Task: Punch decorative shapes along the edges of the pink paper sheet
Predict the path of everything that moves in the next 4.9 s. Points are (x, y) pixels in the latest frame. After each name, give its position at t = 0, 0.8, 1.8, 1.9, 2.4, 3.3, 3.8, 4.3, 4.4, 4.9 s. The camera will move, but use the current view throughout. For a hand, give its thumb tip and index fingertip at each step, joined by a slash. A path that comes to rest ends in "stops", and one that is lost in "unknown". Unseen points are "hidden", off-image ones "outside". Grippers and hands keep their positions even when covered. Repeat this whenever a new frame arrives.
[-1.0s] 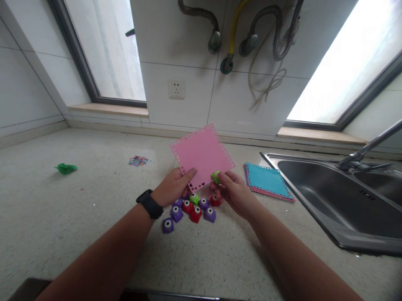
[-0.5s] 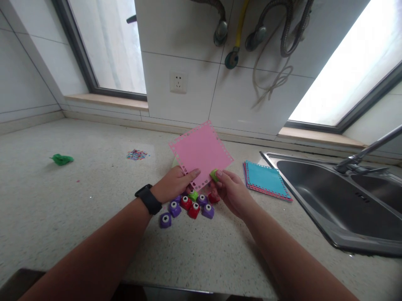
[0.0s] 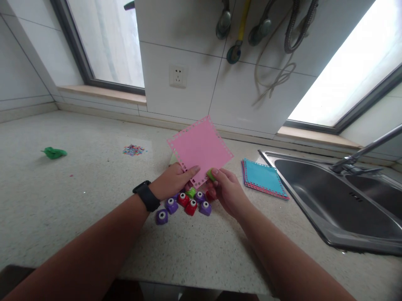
pink paper sheet: (201, 150) (200, 150) (199, 148) (199, 149) (199, 148) (197, 147) stops
green craft punch: (211, 175) (211, 175) (210, 176) (210, 176) (210, 176) (209, 175) (217, 173) (215, 189) stops
left hand: (200, 168)/(196, 182) (201, 168)/(197, 181) (202, 169)/(198, 182) (202, 169)/(197, 182) (202, 169)/(198, 182) (201, 169)/(196, 184) (195, 163)/(195, 175) (194, 165)/(193, 172) (194, 165)/(193, 173) (193, 162)/(190, 171)
right hand: (211, 169)/(212, 180) (211, 169)/(212, 180) (210, 169)/(212, 181) (210, 169)/(211, 181) (209, 169)/(211, 181) (210, 168)/(209, 178) (217, 167)/(217, 181) (213, 181)/(215, 184) (212, 183)/(216, 187) (216, 182)/(215, 185)

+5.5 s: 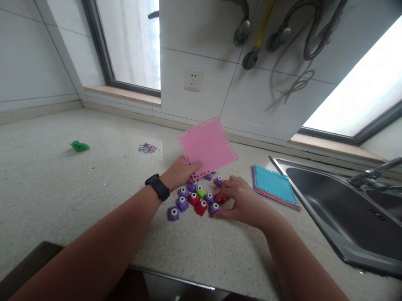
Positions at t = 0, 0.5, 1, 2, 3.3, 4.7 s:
purple craft punch: (214, 209) (230, 177) (226, 176) (229, 174) stops
left hand: (205, 163)/(200, 171) (206, 164)/(204, 174) (207, 164)/(206, 177) (208, 165)/(205, 179) (208, 167)/(196, 187) (210, 169)/(200, 182)
right hand: (214, 215)/(218, 206) (231, 179)/(235, 177) (228, 175)/(234, 176) (228, 174)/(228, 170) (229, 175)/(233, 170) (231, 171)/(228, 175)

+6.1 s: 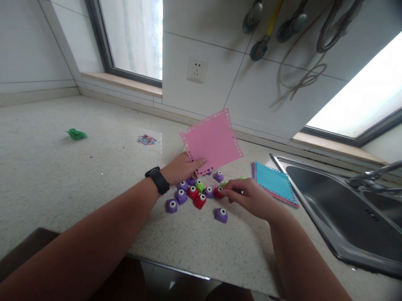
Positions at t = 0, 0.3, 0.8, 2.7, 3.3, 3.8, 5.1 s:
pink paper sheet: (212, 141) (211, 141) (203, 132) hidden (208, 138) (208, 139) (213, 146)
purple craft punch: (209, 192) (209, 192) (209, 192) (237, 164) (237, 164) (238, 165) (224, 171)
left hand: (209, 160)/(202, 170) (208, 160)/(201, 170) (204, 152)/(199, 161) unknown
right hand: (222, 193)/(222, 200) (227, 181)/(221, 179) (231, 173)/(229, 169) (232, 170)/(235, 161) (233, 169)/(237, 165) (235, 168)/(238, 164) (225, 166)/(224, 176)

